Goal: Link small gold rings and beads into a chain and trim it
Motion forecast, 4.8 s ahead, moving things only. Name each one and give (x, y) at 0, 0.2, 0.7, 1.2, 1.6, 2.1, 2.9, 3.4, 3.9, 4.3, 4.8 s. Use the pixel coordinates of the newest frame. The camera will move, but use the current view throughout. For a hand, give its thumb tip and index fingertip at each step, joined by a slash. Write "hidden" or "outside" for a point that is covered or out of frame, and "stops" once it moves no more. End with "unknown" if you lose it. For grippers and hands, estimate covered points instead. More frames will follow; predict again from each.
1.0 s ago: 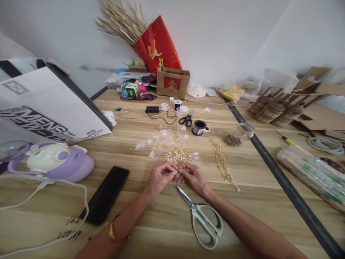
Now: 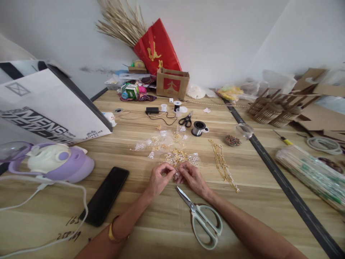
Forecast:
left hand: (175, 171)/(174, 173) (176, 173)/(175, 176) (178, 174)/(178, 178) (179, 177)/(179, 181) (176, 173)/(176, 177) (179, 173)/(176, 175) (179, 177)/(179, 180) (180, 179)/(178, 179) (179, 174)/(176, 174) stops
right hand: (180, 169)/(180, 172) (179, 169)/(180, 173) (179, 170)/(179, 174) (178, 170)/(180, 174) (179, 169)/(179, 173) (179, 170)/(181, 174) (178, 177)/(178, 179) (178, 176)/(178, 178) (179, 174)/(177, 176) (179, 174)/(178, 177) (179, 179)/(174, 179)

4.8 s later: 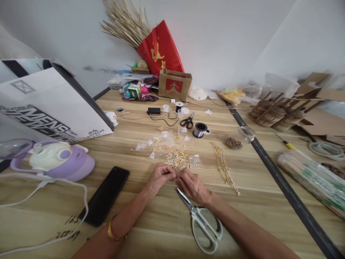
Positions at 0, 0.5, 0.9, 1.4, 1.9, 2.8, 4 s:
right hand: (180, 180)/(175, 181) (180, 178)/(176, 179) (178, 175)/(176, 170) (177, 175)/(177, 174) (177, 175)/(177, 177) stops

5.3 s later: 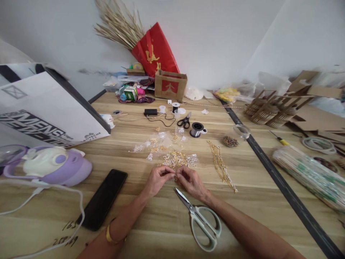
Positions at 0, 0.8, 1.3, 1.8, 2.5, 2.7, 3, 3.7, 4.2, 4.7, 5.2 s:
left hand: (176, 175)/(176, 174) (177, 177)/(177, 178) (176, 175)/(175, 179) (177, 178)/(175, 178) (174, 176)/(174, 176) (175, 176)/(174, 177) (176, 177)/(174, 177) (177, 177)/(175, 179) stops

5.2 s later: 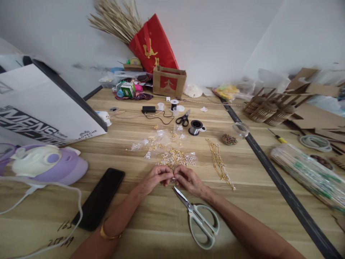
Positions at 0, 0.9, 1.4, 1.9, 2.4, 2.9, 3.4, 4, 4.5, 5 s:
right hand: (175, 176)/(176, 178) (175, 177)/(175, 178) (176, 176)/(175, 179) (176, 178)/(173, 181) (176, 174)/(174, 172) (174, 175)/(173, 174) (175, 175)/(174, 177) (175, 174)/(170, 173) (176, 174)/(174, 177) (179, 168)/(178, 171)

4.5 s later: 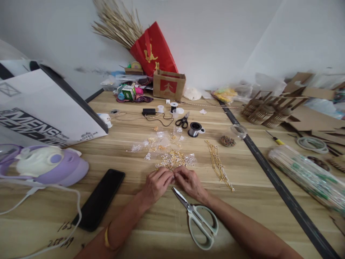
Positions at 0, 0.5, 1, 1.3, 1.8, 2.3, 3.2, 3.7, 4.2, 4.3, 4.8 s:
right hand: (175, 175)/(173, 177) (179, 169)/(178, 172) (177, 170)/(178, 174) (177, 171)/(177, 175) (177, 177)/(173, 179) (176, 183)/(170, 180) (176, 176)/(173, 178) (177, 177)/(174, 179) (177, 177)/(173, 178) (176, 177)/(172, 178) (175, 180)/(170, 180)

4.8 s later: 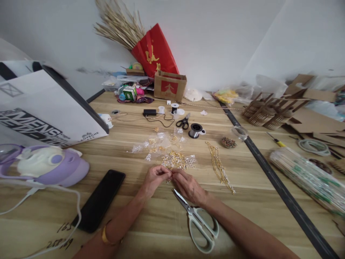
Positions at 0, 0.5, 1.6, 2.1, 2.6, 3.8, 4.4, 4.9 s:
right hand: (176, 181)/(170, 182) (176, 180)/(171, 181) (174, 176)/(173, 177) (175, 176)/(173, 178) (176, 175)/(174, 177) (179, 170)/(179, 172) (177, 173)/(178, 169) (177, 172)/(178, 176)

